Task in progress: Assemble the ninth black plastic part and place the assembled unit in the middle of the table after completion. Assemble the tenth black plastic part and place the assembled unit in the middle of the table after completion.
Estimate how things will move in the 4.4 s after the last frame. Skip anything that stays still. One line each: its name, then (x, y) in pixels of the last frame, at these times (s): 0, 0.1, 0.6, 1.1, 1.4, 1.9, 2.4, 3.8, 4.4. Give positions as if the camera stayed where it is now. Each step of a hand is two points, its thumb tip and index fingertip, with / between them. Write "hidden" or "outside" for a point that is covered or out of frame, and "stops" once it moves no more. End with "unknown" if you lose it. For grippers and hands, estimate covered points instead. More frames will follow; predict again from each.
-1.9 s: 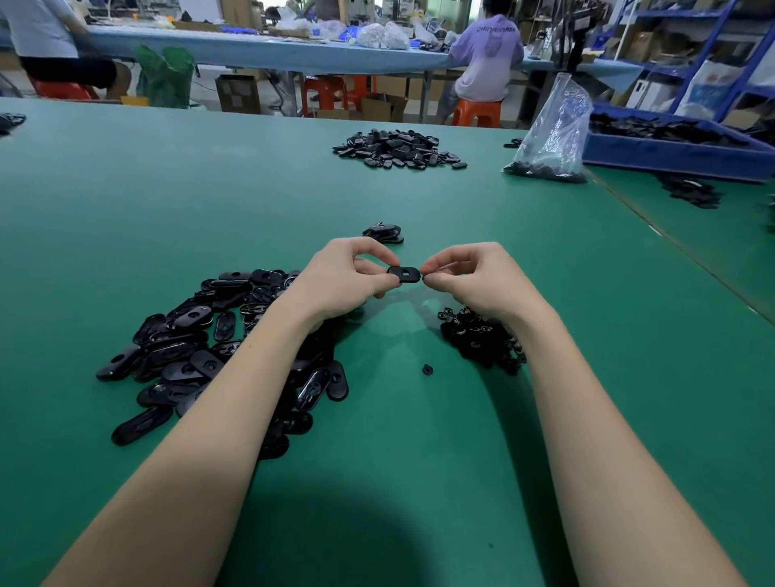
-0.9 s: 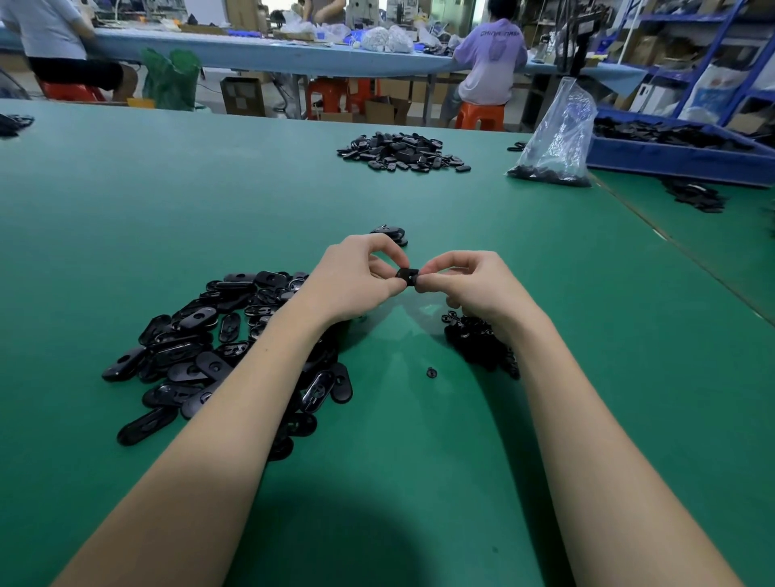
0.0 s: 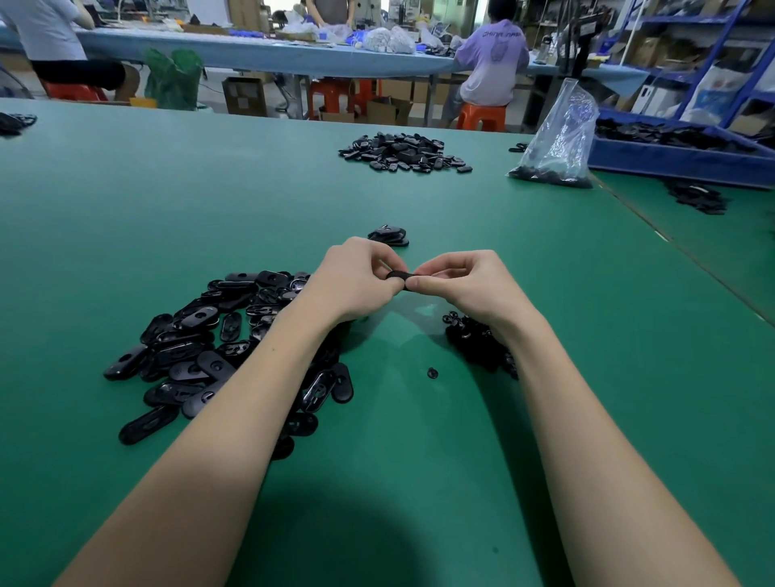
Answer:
black oval plastic shell: (401, 277) (400, 280) (405, 282) (399, 274) (397, 226) (399, 231) hidden hidden hidden
black oval plastic shell: hidden hidden hidden hidden (357, 304) (357, 304) (357, 304) (396, 286) (393, 285)
left hand: (403, 278)/(409, 277) (399, 278)/(406, 280) (405, 284)/(408, 282) (393, 277)/(400, 273) (395, 232)/(400, 225) (394, 223)/(393, 226) (373, 261)/(381, 266) (389, 286)/(401, 276) (381, 287)/(391, 285)
right hand: (405, 280)/(415, 279) (405, 284)/(412, 282) (411, 287)/(421, 289) (421, 280)/(421, 279) (422, 282)/(422, 283) (425, 283)/(423, 287) (367, 306)/(357, 287) (448, 306)/(444, 303) (446, 309)/(437, 307)

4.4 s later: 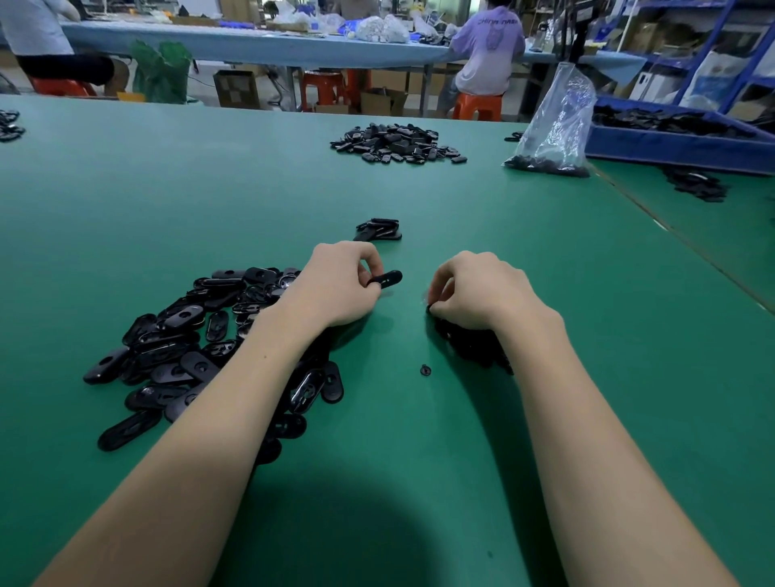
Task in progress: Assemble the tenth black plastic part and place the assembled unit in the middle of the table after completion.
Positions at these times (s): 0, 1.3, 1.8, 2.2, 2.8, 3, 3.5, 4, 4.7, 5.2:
black oval plastic shell: (385, 280) (386, 278) (392, 276) (393, 273) (399, 274) (390, 276) (391, 278) (392, 272) (393, 223) hidden
left hand: (373, 282)/(383, 280) (386, 287)/(391, 259) (396, 291)/(393, 270) (403, 293)/(392, 270) (394, 290)/(400, 272) (389, 281)/(397, 274) (393, 287)/(394, 279) (390, 282)/(395, 271) (388, 224)/(390, 222) (391, 214)/(385, 205)
right hand: (440, 303)/(431, 302) (405, 280)/(402, 273) (403, 276)/(406, 277) (399, 275)/(401, 274) (402, 273)/(413, 272) (392, 278)/(411, 280) (399, 283)/(409, 286) (401, 277)/(410, 280) (427, 271)/(428, 262) (418, 274)/(418, 267)

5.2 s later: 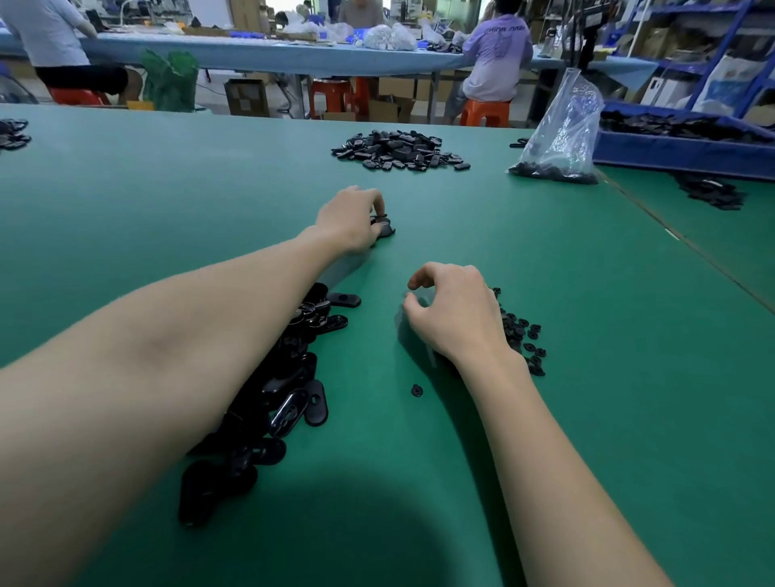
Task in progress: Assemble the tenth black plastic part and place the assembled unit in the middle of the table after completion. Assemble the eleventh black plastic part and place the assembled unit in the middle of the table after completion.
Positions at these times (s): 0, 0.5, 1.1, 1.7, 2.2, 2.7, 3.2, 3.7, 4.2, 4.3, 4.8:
black oval plastic shell: (344, 300) (361, 296) (385, 291) (391, 291) (396, 288) (397, 290) (396, 290) (384, 292) stops
left hand: (387, 224)/(381, 214) (340, 299)/(370, 288) (381, 280)/(389, 273) (379, 297)/(392, 282) (386, 298)/(392, 279) (389, 300)/(395, 282) (387, 299)/(401, 285) (380, 290)/(390, 289) (378, 294)/(389, 295) (377, 294)/(388, 294) (386, 297)/(389, 296)
right hand: (411, 287)/(412, 280) (436, 291)/(424, 293) (451, 312)/(437, 305) (433, 301)/(426, 299) (413, 289)/(410, 283) (411, 288)/(410, 285) (396, 286)/(413, 281) (390, 292)/(404, 297) (389, 294)/(399, 302) (390, 295)/(400, 301) (395, 298)/(401, 300)

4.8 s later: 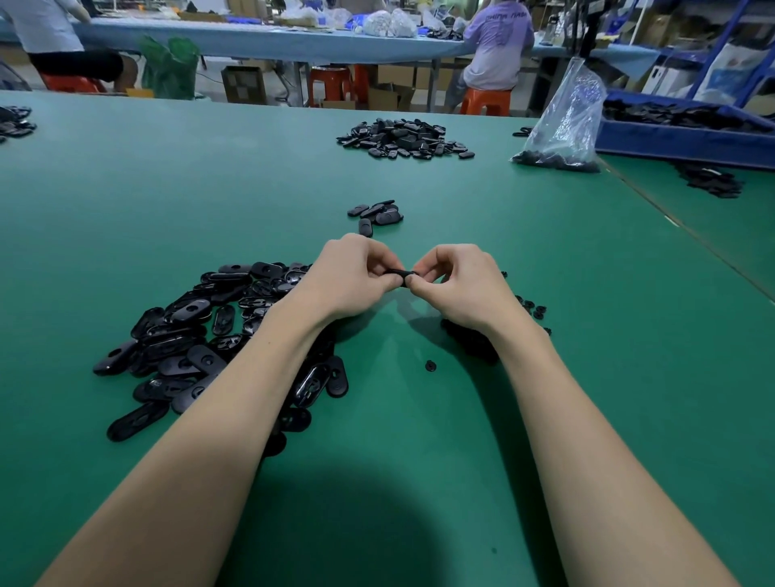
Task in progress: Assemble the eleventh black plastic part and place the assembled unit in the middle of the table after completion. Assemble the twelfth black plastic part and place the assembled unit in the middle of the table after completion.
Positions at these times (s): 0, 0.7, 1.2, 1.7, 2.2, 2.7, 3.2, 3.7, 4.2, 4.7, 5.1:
black oval plastic shell: hidden hidden (346, 305) (346, 305) (400, 270) (407, 266) (404, 266) (410, 272) (413, 273) (407, 270) (404, 265)
left hand: (400, 278)/(404, 277) (395, 271)/(399, 258) (380, 223)/(377, 215) (382, 237)/(387, 246) (393, 268)/(402, 264) (396, 272)/(409, 261) (390, 280)/(405, 265) (396, 280)/(410, 269) (404, 284)/(414, 275) (400, 270)/(407, 267) (407, 270)/(407, 266)
right hand: (409, 278)/(416, 281) (418, 260)/(423, 256) (415, 279)/(423, 254) (353, 307)/(345, 288) (408, 266)/(403, 272) (445, 315)/(442, 309) (448, 308)/(446, 306) (424, 276)/(426, 273) (416, 272)/(426, 270) (406, 274)/(421, 275) (410, 273)/(422, 275)

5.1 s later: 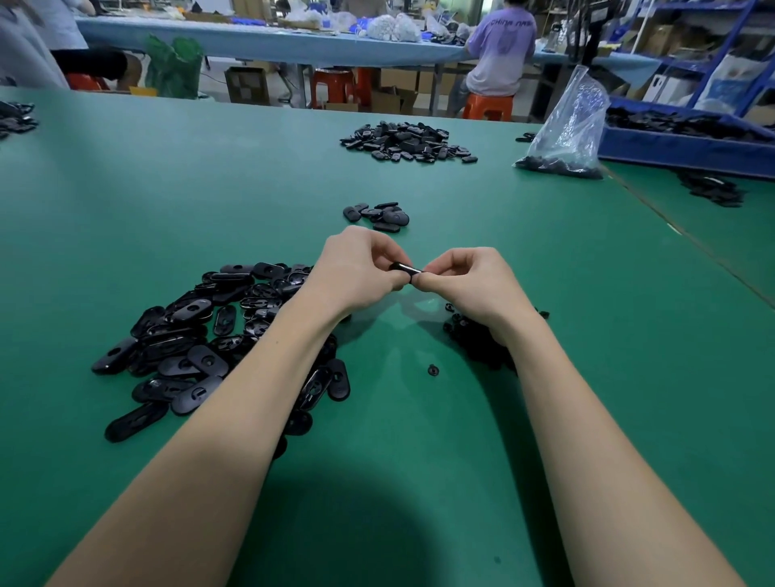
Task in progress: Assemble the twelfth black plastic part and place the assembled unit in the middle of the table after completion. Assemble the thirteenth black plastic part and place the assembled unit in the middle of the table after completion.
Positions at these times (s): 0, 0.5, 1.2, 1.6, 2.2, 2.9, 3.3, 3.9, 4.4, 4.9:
left hand: (410, 275)/(411, 270) (405, 277)/(410, 265) (385, 226)/(385, 217) (385, 232)/(383, 222) (385, 247)/(382, 267) (400, 285)/(415, 278) (402, 282)/(419, 276) (398, 288)/(413, 276) stops
right hand: (413, 277)/(425, 280) (417, 273)/(430, 275) (434, 276)/(434, 281) (428, 281)/(429, 286) (341, 313)/(353, 308) (434, 285)/(430, 287) (441, 329)/(446, 316) (427, 295)/(427, 299) (433, 276)/(428, 276) (417, 285)/(417, 287)

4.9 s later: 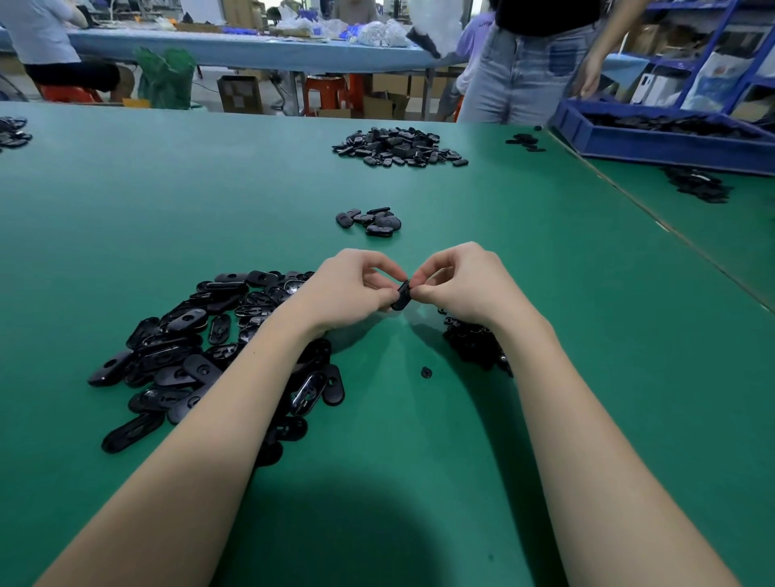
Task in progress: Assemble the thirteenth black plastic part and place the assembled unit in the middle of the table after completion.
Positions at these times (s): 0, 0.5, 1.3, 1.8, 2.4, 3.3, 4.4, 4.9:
black oval plastic shell: (402, 295) (402, 293) (401, 284) (403, 283) (401, 284) (388, 241) hidden hidden
left hand: (396, 296)/(405, 284) (392, 302)/(411, 286) (405, 289)/(404, 280) (394, 292)/(402, 281) (399, 295)/(402, 281) (382, 247)/(384, 231) (345, 280)/(360, 274) (361, 277)/(370, 267)
right hand: (412, 290)/(412, 291) (408, 286)/(411, 289) (399, 283)/(415, 285) (405, 284)/(414, 285) (407, 288)/(417, 293) (422, 267)/(427, 261) (409, 284)/(408, 290) (448, 278)/(437, 285)

